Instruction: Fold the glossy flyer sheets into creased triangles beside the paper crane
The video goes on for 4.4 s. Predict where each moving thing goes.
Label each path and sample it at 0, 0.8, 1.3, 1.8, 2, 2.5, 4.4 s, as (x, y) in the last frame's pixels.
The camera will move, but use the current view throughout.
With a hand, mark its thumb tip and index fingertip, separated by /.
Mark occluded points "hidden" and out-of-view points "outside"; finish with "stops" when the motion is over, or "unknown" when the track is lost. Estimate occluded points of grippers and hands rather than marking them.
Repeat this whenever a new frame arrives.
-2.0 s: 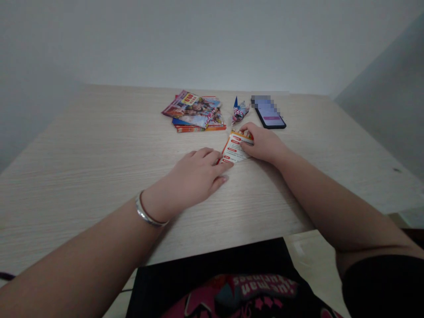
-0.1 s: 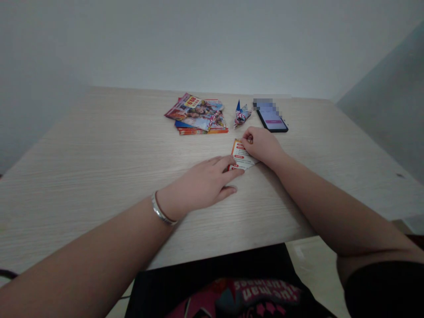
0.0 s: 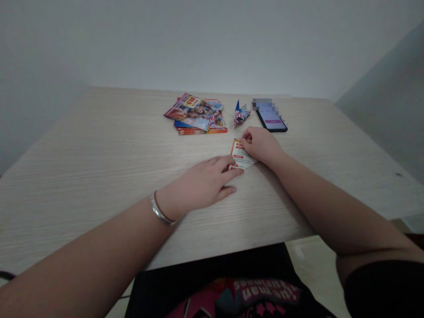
left hand: (234, 189)/(243, 173) (233, 191)/(241, 174) (225, 192)/(229, 182) (228, 178)/(234, 174) (228, 180)/(240, 171) (229, 185)/(242, 171) (227, 176)/(222, 179)

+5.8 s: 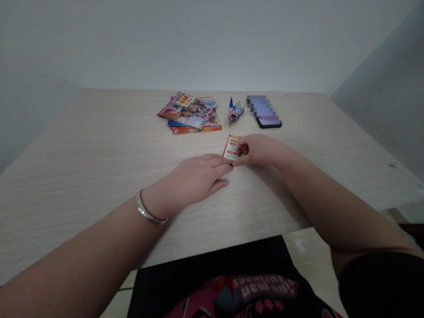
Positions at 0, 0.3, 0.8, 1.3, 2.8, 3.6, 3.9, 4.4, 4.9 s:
glossy printed flyer sheet: (235, 150) (236, 150) (236, 149) (236, 150) (236, 152) (221, 157) (232, 167) (224, 163) (220, 164)
left hand: (228, 183)/(231, 172) (227, 181)/(231, 170) (226, 179)/(229, 168) (224, 179)/(227, 169) (209, 161)/(209, 145) (208, 150)/(218, 144) (208, 160)/(214, 145) (199, 155)/(204, 147) (198, 156)/(200, 148)
right hand: (231, 165)/(238, 159) (233, 165)/(242, 158) (248, 156)/(261, 156) (267, 148)/(281, 150) (239, 160)/(236, 140) (237, 143)/(240, 144) (238, 161)/(233, 155) (242, 160)/(230, 155) (236, 169)/(219, 156)

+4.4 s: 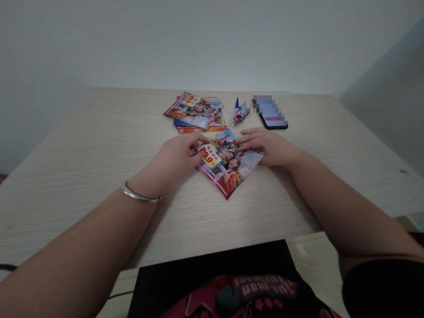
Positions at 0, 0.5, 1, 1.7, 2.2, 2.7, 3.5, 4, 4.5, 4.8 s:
glossy printed flyer sheet: (229, 162) (224, 163) (222, 163) (219, 155) (223, 150) (223, 154) (219, 154) (219, 154) (227, 163) (227, 164)
left hand: (203, 153)/(209, 145) (202, 154)/(204, 146) (199, 152)/(203, 143) (197, 156)/(204, 139) (218, 145)/(213, 130) (220, 156)/(227, 148) (220, 146)/(219, 153) (219, 145)/(220, 154) (223, 152)/(216, 168) (221, 152)/(216, 167)
right hand: (247, 160)/(234, 154) (240, 168)/(223, 154) (238, 173)/(222, 161) (239, 166)/(228, 167) (235, 149)/(240, 157) (230, 146)/(236, 147) (221, 150)/(228, 142) (221, 151)/(229, 144) (222, 146)/(224, 144) (221, 145)/(223, 147)

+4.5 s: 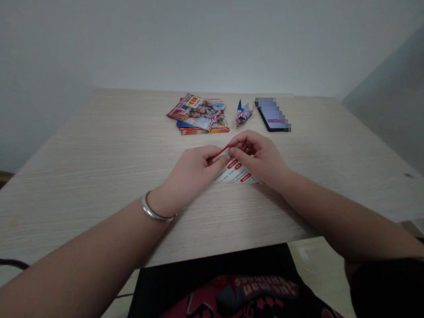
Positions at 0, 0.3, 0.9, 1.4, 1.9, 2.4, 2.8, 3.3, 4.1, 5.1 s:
glossy printed flyer sheet: (232, 169) (232, 170) (233, 170) (242, 162) (241, 156) (242, 156) (243, 157) (242, 158) (240, 164) (238, 162)
left hand: (228, 157)/(221, 173) (226, 158)/(221, 172) (230, 158)/(225, 171) (228, 162)/(222, 169) (225, 153)/(223, 151) (219, 155)/(219, 152) (218, 156)/(221, 152) (211, 155)/(218, 153) (217, 167)/(227, 164) (231, 187)/(231, 164)
right hand: (228, 152)/(229, 150) (226, 151)/(228, 153) (227, 151)/(229, 152) (239, 138)/(245, 142) (237, 144)/(243, 146) (237, 143)/(247, 148) (237, 143)/(246, 148) (236, 145)/(244, 150) (233, 153)/(242, 156) (233, 147)/(235, 152)

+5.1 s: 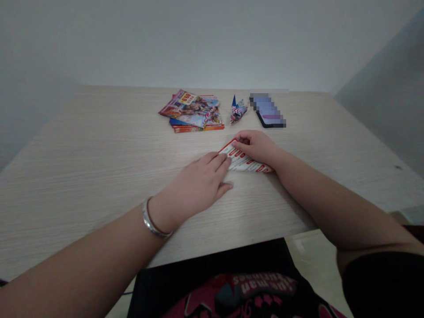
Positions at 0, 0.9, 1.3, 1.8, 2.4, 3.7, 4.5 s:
glossy printed flyer sheet: (237, 159) (235, 158) (235, 158) (235, 158) (235, 159) (222, 148) (223, 149)
left hand: (231, 186)/(230, 161) (234, 193)/(236, 165) (236, 200)/(239, 170) (236, 201)/(238, 170) unknown
right hand: (231, 144)/(233, 149) (231, 144)/(232, 148) (231, 143)/(231, 148) (246, 165)/(248, 161) (250, 173)/(259, 168) (252, 157)/(261, 153) (240, 155)/(241, 154)

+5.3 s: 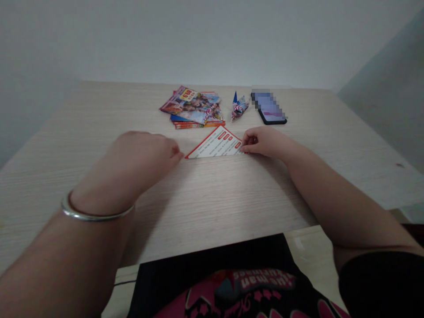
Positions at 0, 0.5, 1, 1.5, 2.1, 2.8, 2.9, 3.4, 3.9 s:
glossy printed flyer sheet: (221, 145) (225, 144) (225, 136) (224, 135) (227, 138) (223, 142) (223, 142) (222, 141) (219, 143)
right hand: (241, 151)/(242, 150) (237, 148)/(239, 137) (236, 151)/(234, 152) (234, 152)/(237, 157) (235, 144)/(231, 118) (227, 153)/(222, 137) (227, 154)/(221, 139) (228, 148)/(225, 145) (223, 148)/(221, 149)

